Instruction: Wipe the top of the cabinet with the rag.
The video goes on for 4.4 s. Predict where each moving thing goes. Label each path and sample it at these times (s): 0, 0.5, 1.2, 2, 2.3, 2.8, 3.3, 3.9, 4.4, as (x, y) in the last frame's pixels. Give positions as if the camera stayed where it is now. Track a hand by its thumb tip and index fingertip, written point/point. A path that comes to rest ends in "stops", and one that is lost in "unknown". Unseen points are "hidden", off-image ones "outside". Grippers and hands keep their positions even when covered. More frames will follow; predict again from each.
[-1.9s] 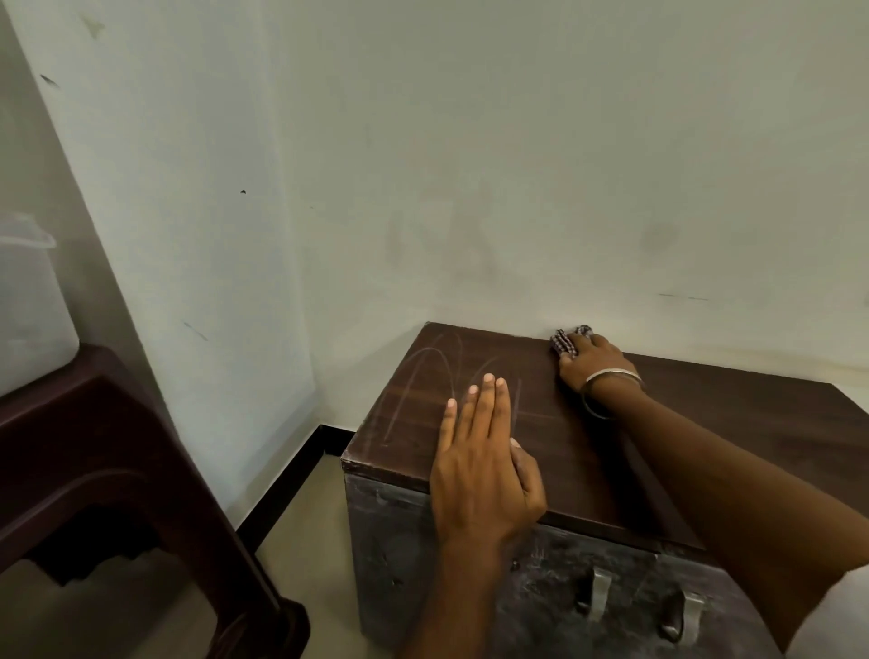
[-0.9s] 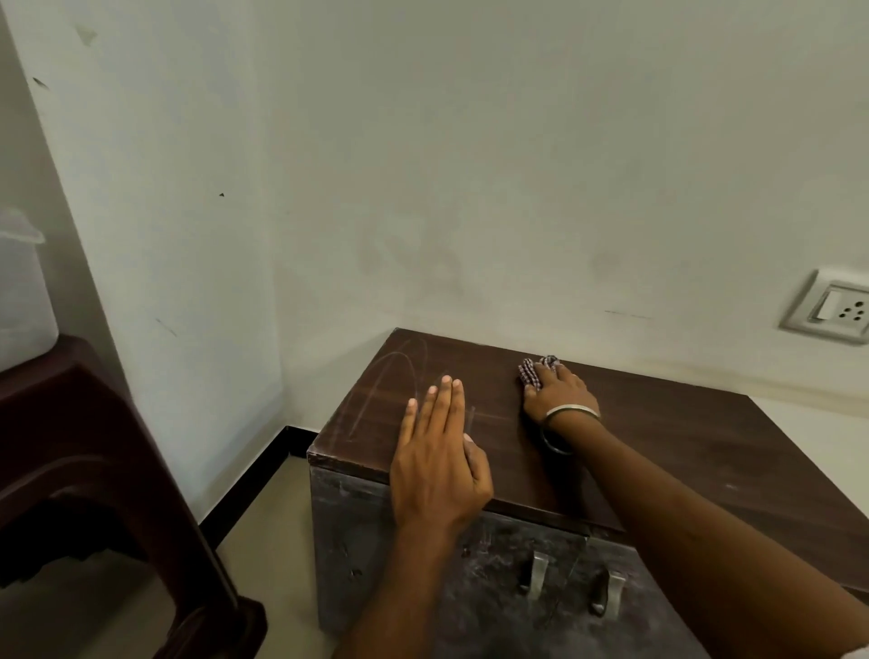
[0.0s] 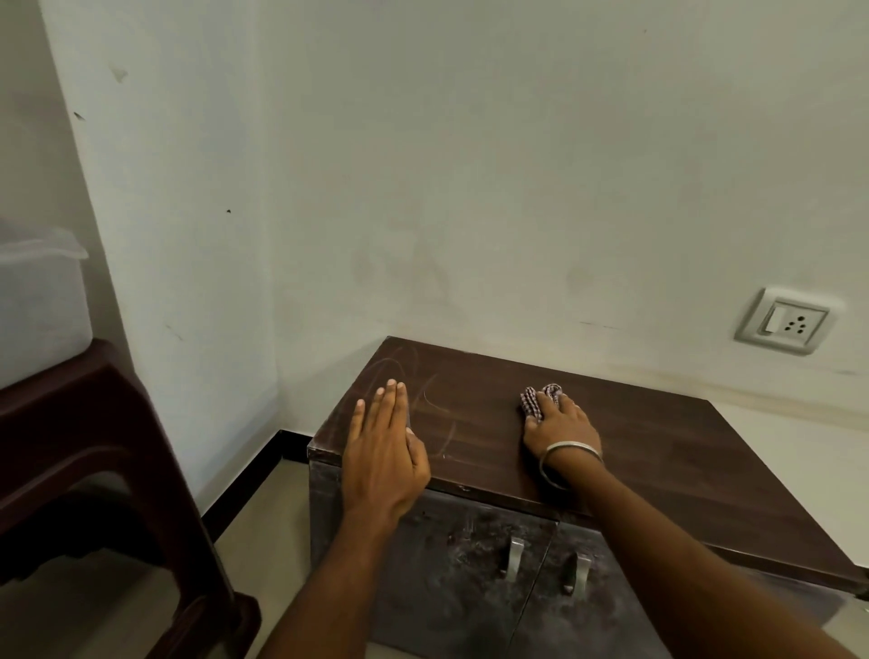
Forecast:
maroon and white checkered rag: (540, 401) (454, 411) (486, 428) (462, 430) (389, 422) (442, 404) (414, 393) (384, 385) (426, 366)
left hand: (409, 430)/(396, 387) (404, 431)/(391, 393) (398, 433)/(385, 387) (354, 430)/(340, 384) stops
right hand: (530, 412)/(541, 389) (444, 425)/(456, 394) (473, 441)/(487, 410) (449, 443)/(462, 411) (377, 437)/(389, 403) (430, 416)/(443, 387) (405, 406)/(418, 376) (380, 400)/(385, 369) (421, 377)/(426, 352)

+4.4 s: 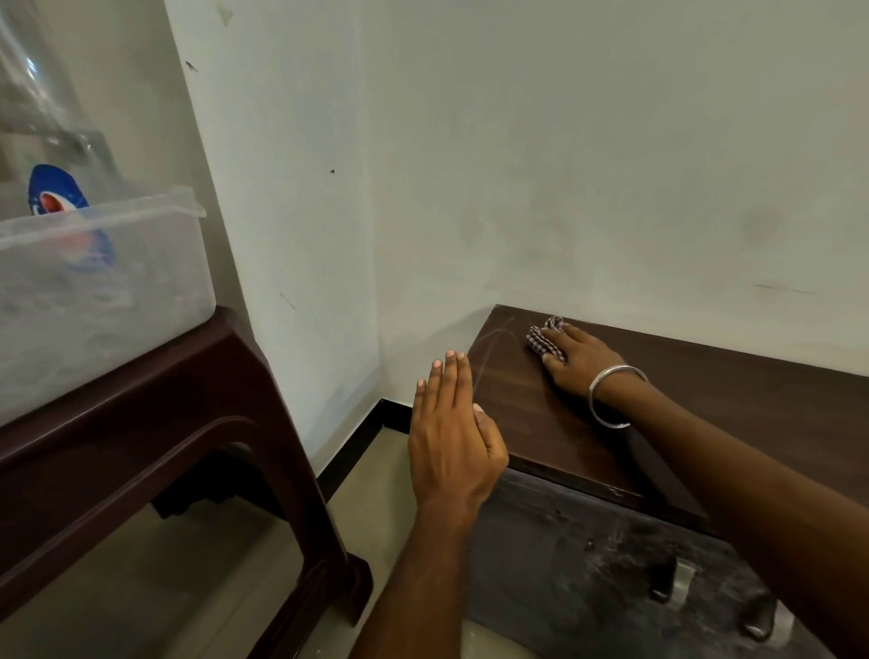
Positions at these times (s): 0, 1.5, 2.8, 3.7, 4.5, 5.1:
maroon and white checkered rag: (549, 340) (510, 306) (474, 379) (482, 422) (528, 423) outside
left hand: (477, 407)/(461, 355) (478, 407)/(461, 354) (474, 404)/(454, 351) (400, 379)/(438, 371) (456, 390)/(457, 373) (504, 418)/(479, 378)
right hand: (543, 353)/(546, 323) (509, 323)/(508, 299) (463, 390)/(449, 352) (489, 443)/(474, 393) (525, 444)/(523, 394) outside

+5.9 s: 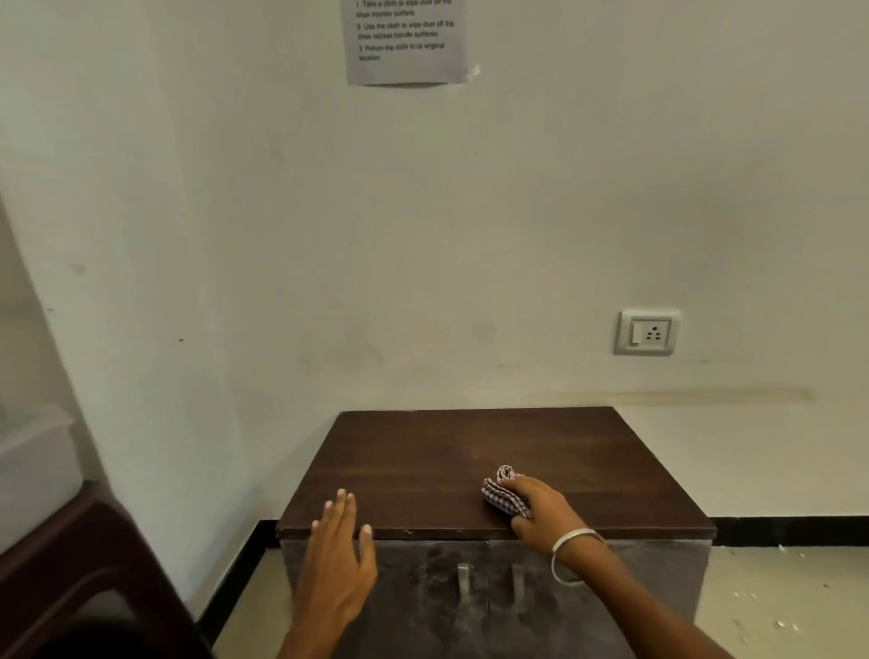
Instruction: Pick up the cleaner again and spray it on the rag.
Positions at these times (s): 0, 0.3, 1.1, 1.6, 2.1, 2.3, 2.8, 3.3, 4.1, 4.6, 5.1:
maroon and white checkered rag: (505, 495) (409, 466) outside outside outside outside outside outside outside outside outside
left hand: (365, 521)/(345, 487) (356, 486)/(345, 472) outside outside outside outside outside outside outside outside outside
right hand: (515, 520)/(502, 477) (409, 472)/(401, 445) outside outside outside outside outside outside outside outside outside

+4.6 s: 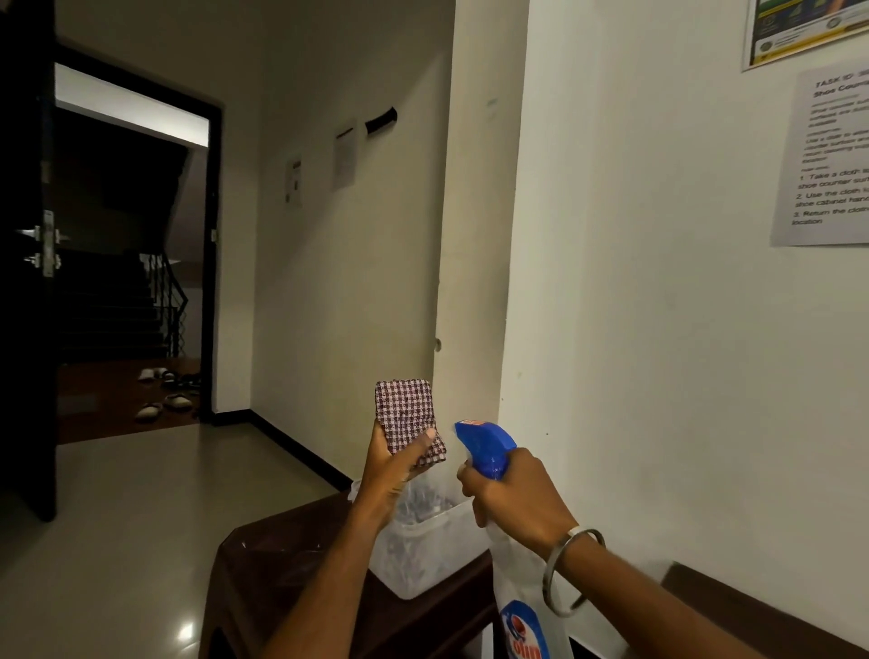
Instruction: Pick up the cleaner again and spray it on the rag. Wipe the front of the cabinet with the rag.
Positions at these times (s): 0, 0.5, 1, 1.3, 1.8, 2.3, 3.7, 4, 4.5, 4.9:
maroon and white checkered rag: (407, 421) (408, 424) (407, 424) (405, 426) (406, 426) (406, 427) (792, 638) outside outside outside
clear spray bottle with blue nozzle: (516, 567) (522, 573) (527, 491) (488, 370) (463, 434) (473, 445) (481, 455) (481, 455) hidden hidden
left hand: (430, 432)/(400, 408) (384, 413)/(396, 407) (403, 426)/(392, 410) (401, 434)/(388, 412) (399, 432)/(387, 410) (399, 432)/(388, 409) (759, 615)/(773, 610) outside outside outside
right hand: (463, 465)/(466, 474) (473, 475)/(478, 486) (478, 393)/(484, 398) (459, 287)/(466, 295) (431, 375)/(436, 368) (448, 411)/(459, 402) (764, 641)/(798, 628) outside outside outside

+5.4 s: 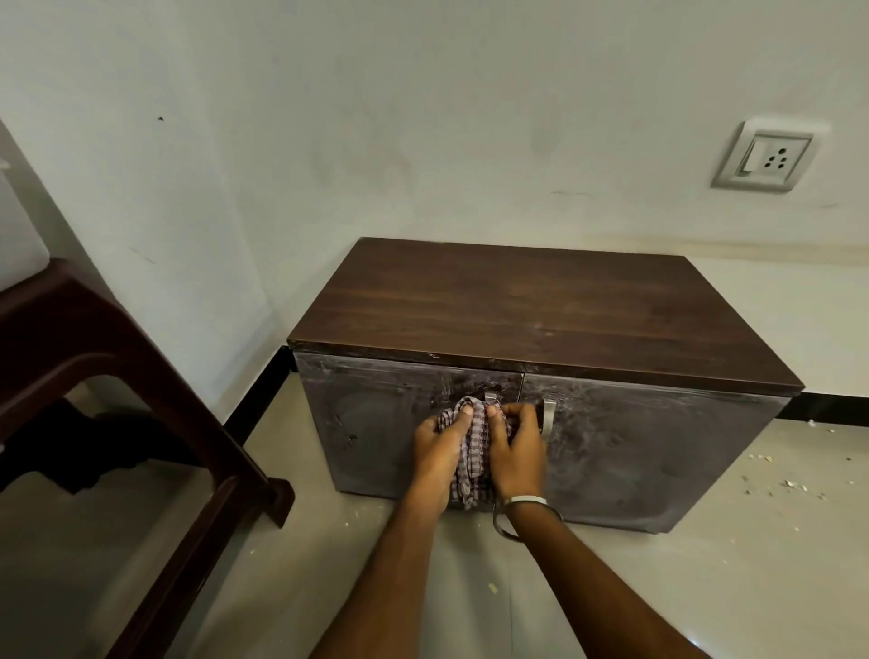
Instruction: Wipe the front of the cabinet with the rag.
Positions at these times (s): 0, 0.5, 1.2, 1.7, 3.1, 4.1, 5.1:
maroon and white checkered rag: (472, 448) (472, 464) (473, 472) (474, 470) (535, 439) (538, 448) (530, 471)
left hand: (471, 409)/(466, 417) (468, 424)/(460, 429) (471, 431)/(463, 436) (473, 437)/(463, 439) (536, 407)/(520, 409) (532, 414)/(531, 424) (533, 437)/(528, 447)
right hand: (493, 406)/(498, 410) (492, 427)/(494, 429) (493, 433)/(496, 432) (486, 438)/(497, 432) (561, 408)/(570, 408) (563, 404)/(563, 412) (547, 443)/(552, 437)

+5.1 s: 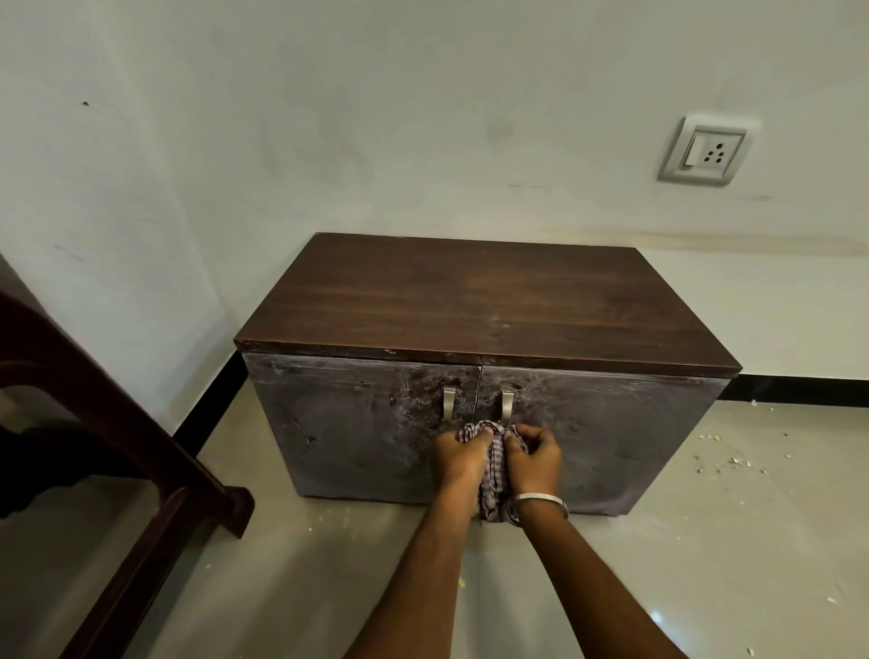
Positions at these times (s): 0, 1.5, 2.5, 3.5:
maroon and white checkered rag: (492, 463) (457, 428) outside outside
left hand: (493, 429)/(489, 439) (475, 397)/(464, 393) outside outside
right hand: (508, 434)/(513, 428) (480, 389)/(488, 377) outside outside

